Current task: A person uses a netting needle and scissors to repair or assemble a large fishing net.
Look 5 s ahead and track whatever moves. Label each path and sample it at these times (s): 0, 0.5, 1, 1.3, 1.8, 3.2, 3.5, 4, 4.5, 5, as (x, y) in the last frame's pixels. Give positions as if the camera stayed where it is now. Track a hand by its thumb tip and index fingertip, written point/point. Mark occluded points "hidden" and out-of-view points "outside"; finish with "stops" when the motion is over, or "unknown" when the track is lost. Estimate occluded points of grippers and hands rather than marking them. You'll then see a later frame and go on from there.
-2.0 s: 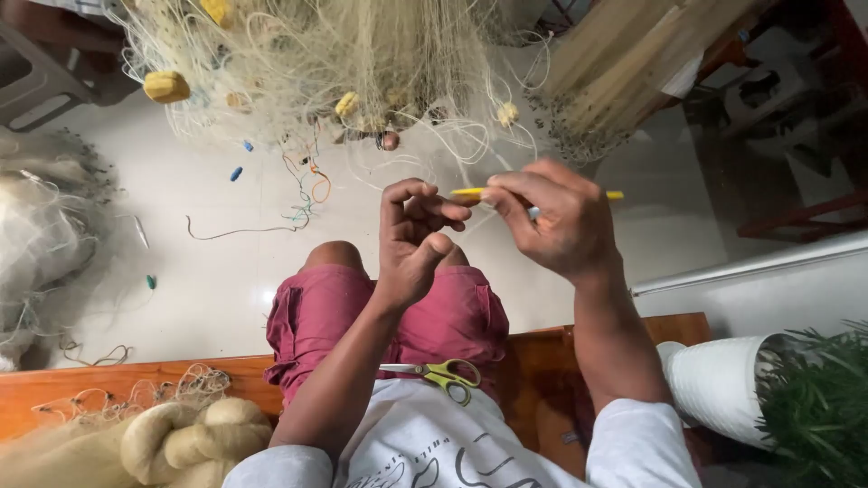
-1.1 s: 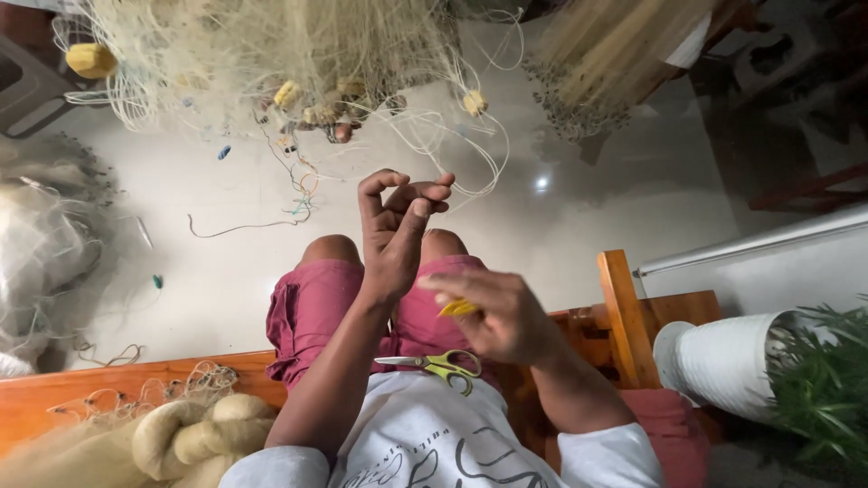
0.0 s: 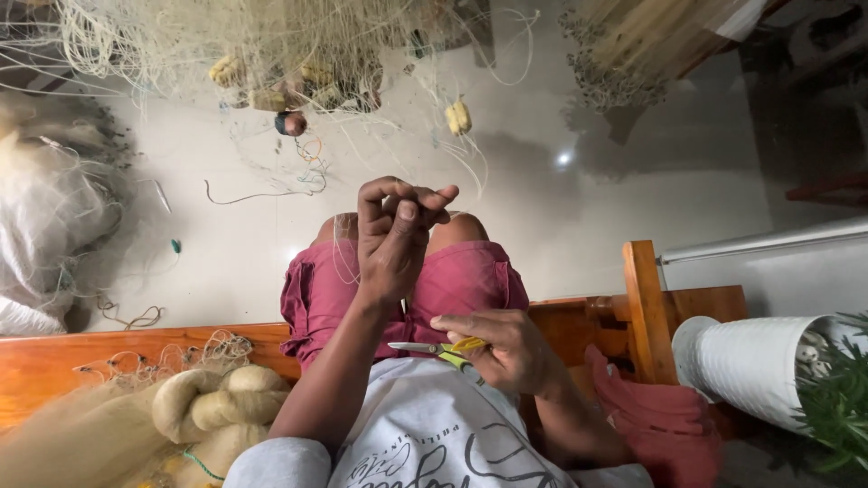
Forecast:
yellow netting needle: (471, 344) (485, 381) (550, 403) (542, 396) (571, 119) (688, 252) (736, 325) (605, 315) (690, 307) (632, 302)
pale fishing net with floats: (251, 47) (297, 52) (309, 53) (286, 35) (248, 10) (298, 29) (304, 31) (302, 20) (321, 6) (334, 3)
left hand: (407, 206)/(404, 191) (417, 231)/(419, 218) (431, 226)/(425, 195) (445, 206)/(445, 197) (421, 147)/(443, 161) (470, 134)/(497, 158) (484, 143)/(507, 165) (551, 153)/(557, 133) (534, 102)/(548, 92) (472, 127)/(482, 130)
right hand: (453, 337)/(428, 322) (457, 375)/(437, 362) (501, 386)/(473, 378) (538, 487)/(482, 344) (521, 121)/(516, 110) (660, 265)/(692, 242) (708, 320)/(713, 311) (571, 316)/(567, 341) (654, 297)/(635, 325) (603, 299)/(591, 325)

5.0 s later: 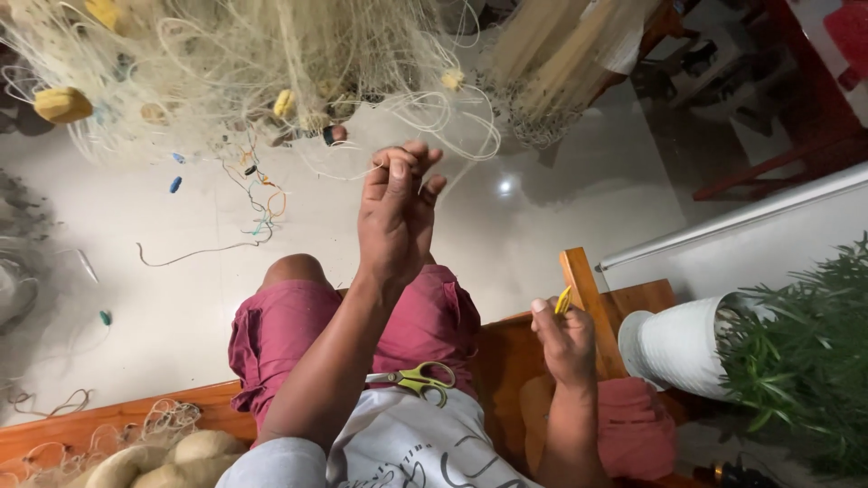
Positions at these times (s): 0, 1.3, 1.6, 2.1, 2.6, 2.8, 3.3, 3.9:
yellow netting needle: (563, 302) (542, 321) (502, 347) (474, 391) (446, 137) (365, 184) (390, 200) (415, 215)
pale fishing net with floats: (258, 68) (230, 66) (213, 66) (183, 70) (159, 62) (162, 62) (184, 54) (196, 59)
left hand: (395, 163)/(405, 165) (368, 193)/(371, 191) (345, 218)/(354, 211) (389, 223)/(345, 206) (394, 237)/(339, 203) (389, 240)/(345, 201) (401, 219)/(356, 190) (379, 256)/(329, 203)
right hand: (538, 303)/(532, 329) (516, 320)/(518, 349) (480, 348)/(506, 369) (491, 459)/(468, 369) (372, 166)/(404, 135) (362, 224)/(344, 173) (412, 466)/(392, 463) (435, 218)/(428, 208)

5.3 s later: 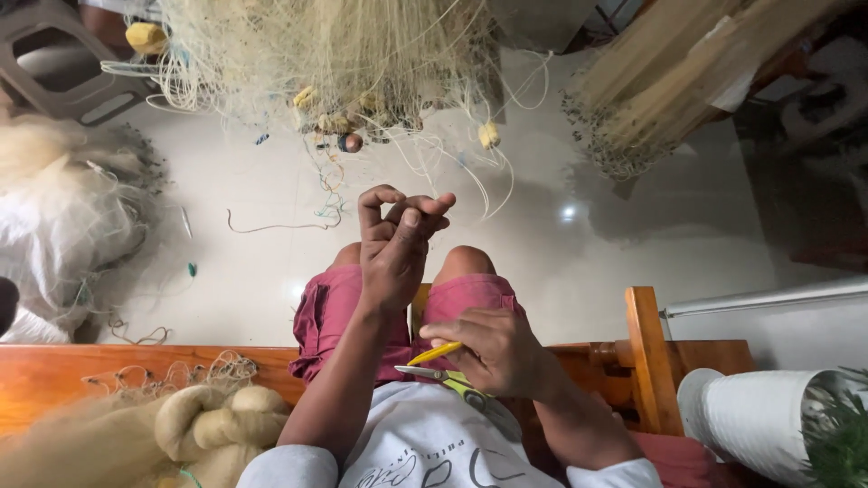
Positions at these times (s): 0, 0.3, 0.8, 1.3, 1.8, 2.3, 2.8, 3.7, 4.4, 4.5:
yellow netting needle: (441, 352) (449, 363) (482, 387) (542, 381) (565, 215) (519, 171) outside (633, 354) (821, 372) (835, 370)
pale fishing net with floats: (325, 65) (324, 68) (324, 76) (323, 85) (320, 67) (336, 39) (362, 44) (394, 70) (403, 66) (405, 60)
left hand: (411, 212)/(396, 200) (416, 223)/(405, 212) (423, 234)/(422, 225) (437, 243)/(412, 216) (443, 227)/(461, 231) (481, 183)/(487, 181) (491, 156)/(503, 156) (552, 194)/(569, 188) (539, 252)/(551, 245) (535, 218)/(540, 226)
right hand: (437, 344)/(420, 332) (443, 356)/(426, 343) (448, 375)/(434, 369) (481, 353)/(465, 337) (545, 224)/(544, 192) (520, 198)/(526, 131) outside (590, 337)/(572, 328) (776, 341)/(756, 345) (788, 337)/(773, 338)

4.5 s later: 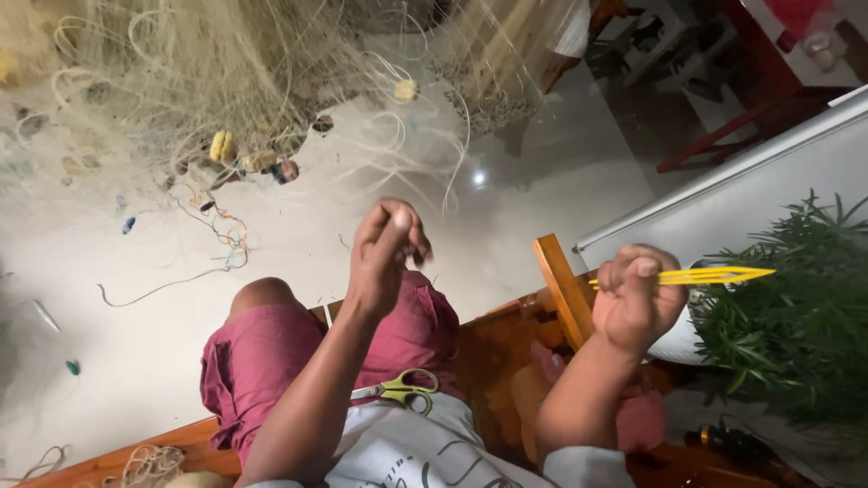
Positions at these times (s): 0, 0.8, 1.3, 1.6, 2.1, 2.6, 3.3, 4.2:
yellow netting needle: (685, 277) (573, 190) (316, 228) (341, 260) (400, 260) (461, 283) (413, 360) (327, 235)
pale fishing net with floats: (203, 84) (162, 77) (133, 100) (121, 108) (78, 133) (55, 117) (68, 101) (57, 132)
left hand: (405, 216)/(417, 221) (269, 221)/(262, 187) (268, 259)/(262, 216) (239, 261)/(249, 244) (179, 288)/(194, 275) (192, 233)/(185, 236) (145, 240)/(142, 229) (286, 287)/(209, 269)
right hand: (646, 259)/(637, 263) (537, 194)/(520, 195) (285, 278)/(281, 219) (307, 285)/(306, 290) (370, 280)/(372, 286) (426, 308)/(414, 274) (363, 382)/(341, 357) (336, 244)/(339, 215)

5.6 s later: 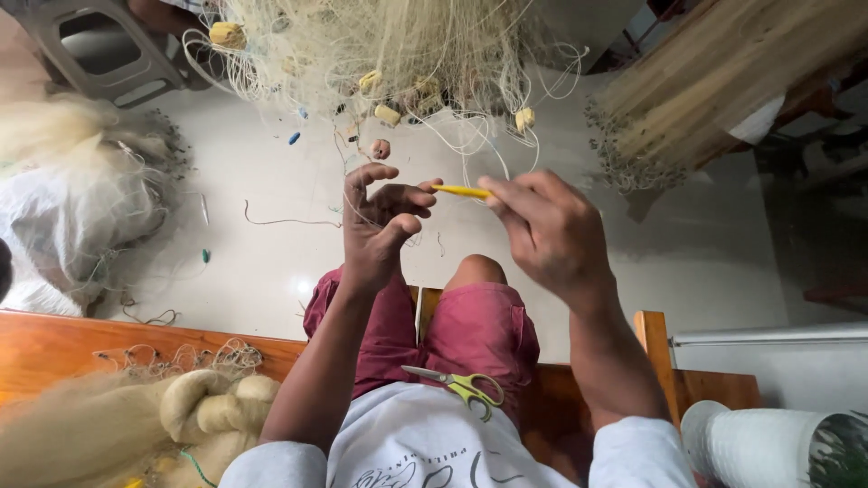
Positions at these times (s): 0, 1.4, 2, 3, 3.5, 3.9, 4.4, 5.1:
yellow netting needle: (475, 194) (469, 245) (439, 325) (459, 405) (440, 406) (520, 231) (479, 176) (636, 126)
pale fishing net with floats: (373, 61) (347, 70) (355, 73) (372, 97) (361, 98) (347, 80) (358, 45) (374, 56)
left hand: (417, 227)/(390, 172) (413, 240)/(414, 208) (415, 215)/(394, 193) (413, 237)/(414, 229) (444, 267)/(426, 240) (389, 225)/(399, 232) (406, 170)/(416, 179) (438, 165)/(463, 176)
right hand: (492, 200)/(482, 183) (464, 241)/(454, 219) (424, 313)/(407, 293) (427, 379)/(411, 363) (422, 401)/(395, 358) (510, 242)/(495, 195) (482, 171)/(484, 142) (638, 157)/(644, 130)

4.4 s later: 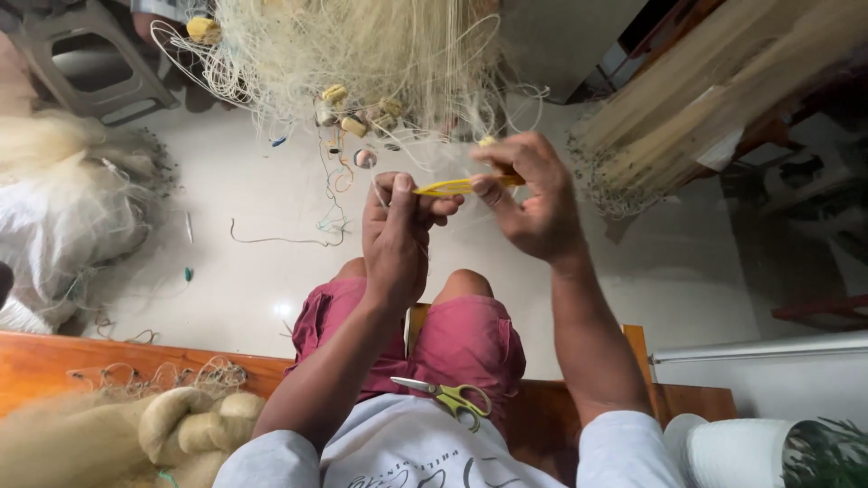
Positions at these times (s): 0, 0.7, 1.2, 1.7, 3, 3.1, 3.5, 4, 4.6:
yellow netting needle: (468, 186) (604, 140) (546, 304) (501, 341) (439, 295) (423, 298) (420, 320) (480, 198) (445, 196)
pale fishing net with floats: (359, 68) (372, 78) (381, 108) (363, 111) (385, 62) (382, 62) (373, 76) (329, 83) (331, 74)
left hand: (400, 180)/(409, 189) (429, 177)/(452, 188) (428, 212)/(447, 221) (404, 229)/(425, 216) (344, 175)/(352, 177) (358, 180)/(352, 182) (401, 222)/(361, 213) (409, 254)/(364, 244) (402, 255)/(361, 238)
right hand: (471, 181)/(472, 155) (607, 166)/(611, 143) (529, 304)/(529, 293) (480, 332)/(469, 328) (421, 287)/(408, 277) (407, 292)/(396, 282) (408, 315)/(395, 296) (448, 200)/(454, 188) (423, 206)/(432, 193)

